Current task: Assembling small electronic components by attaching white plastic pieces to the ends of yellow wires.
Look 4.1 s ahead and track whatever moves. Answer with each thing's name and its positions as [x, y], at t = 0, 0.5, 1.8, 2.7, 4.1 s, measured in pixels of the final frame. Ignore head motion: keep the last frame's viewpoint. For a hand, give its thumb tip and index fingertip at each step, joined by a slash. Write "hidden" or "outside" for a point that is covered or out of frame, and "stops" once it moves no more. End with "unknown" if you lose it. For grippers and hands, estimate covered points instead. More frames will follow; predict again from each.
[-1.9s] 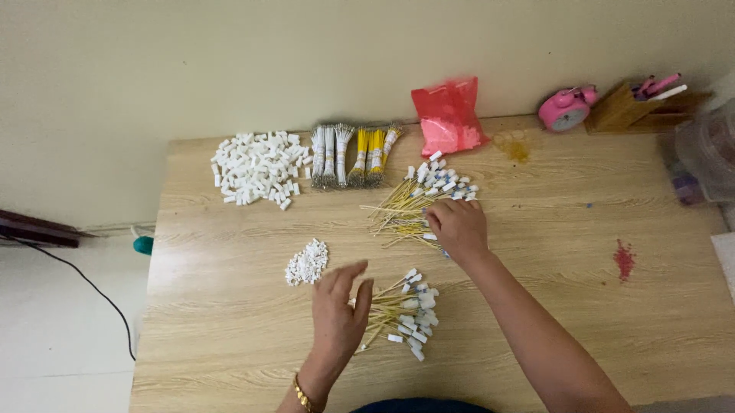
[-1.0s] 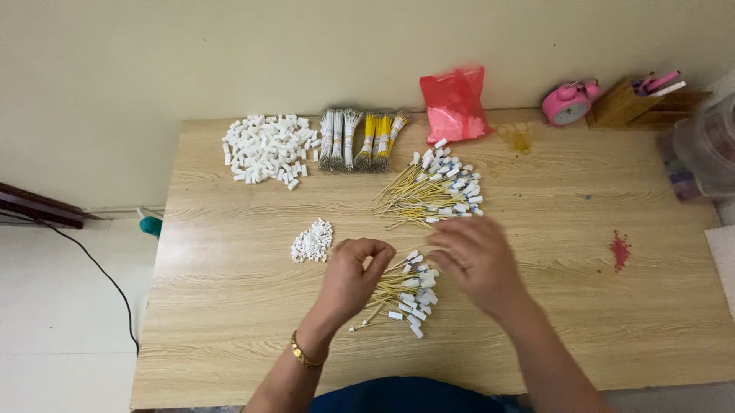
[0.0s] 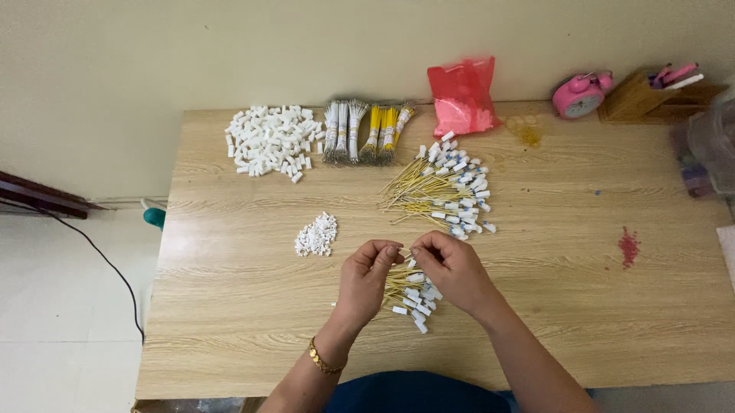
left hand: [393, 250]/[400, 249] [370, 256]/[371, 252] [389, 258]/[396, 250] [396, 262]/[403, 255] [423, 254]/[414, 221]
right hand: [414, 253]/[414, 255] [407, 264]/[408, 266] [417, 257]/[418, 264] [413, 265]/[417, 266] [489, 229]/[492, 221]

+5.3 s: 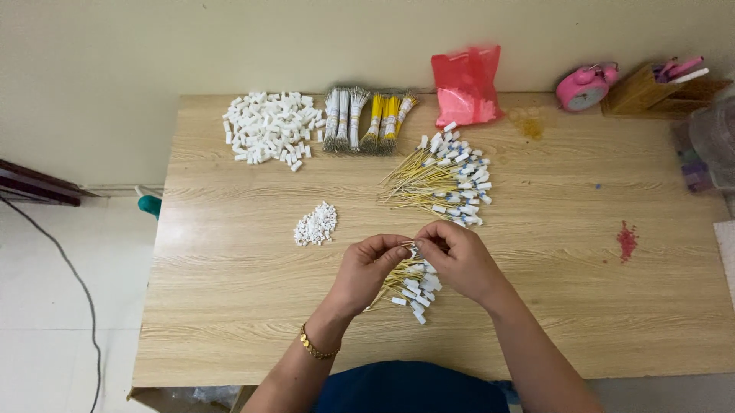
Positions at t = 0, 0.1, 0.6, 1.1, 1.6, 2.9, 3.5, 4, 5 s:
left hand: [404, 250]/[412, 244] [403, 249]/[409, 244] [402, 252]/[405, 257] [333, 242]/[328, 236] [364, 236]/[364, 242] [390, 241]/[397, 242] [385, 238]/[393, 241] [390, 238]/[394, 242] [387, 238]/[398, 238]
right hand: [419, 244]/[419, 244] [419, 245]/[417, 245] [417, 251]/[419, 254] [416, 252]/[419, 259] [412, 246]/[414, 252] [412, 243]/[418, 250] [406, 243]/[411, 242] [406, 245]/[408, 248] [413, 246]/[415, 251]

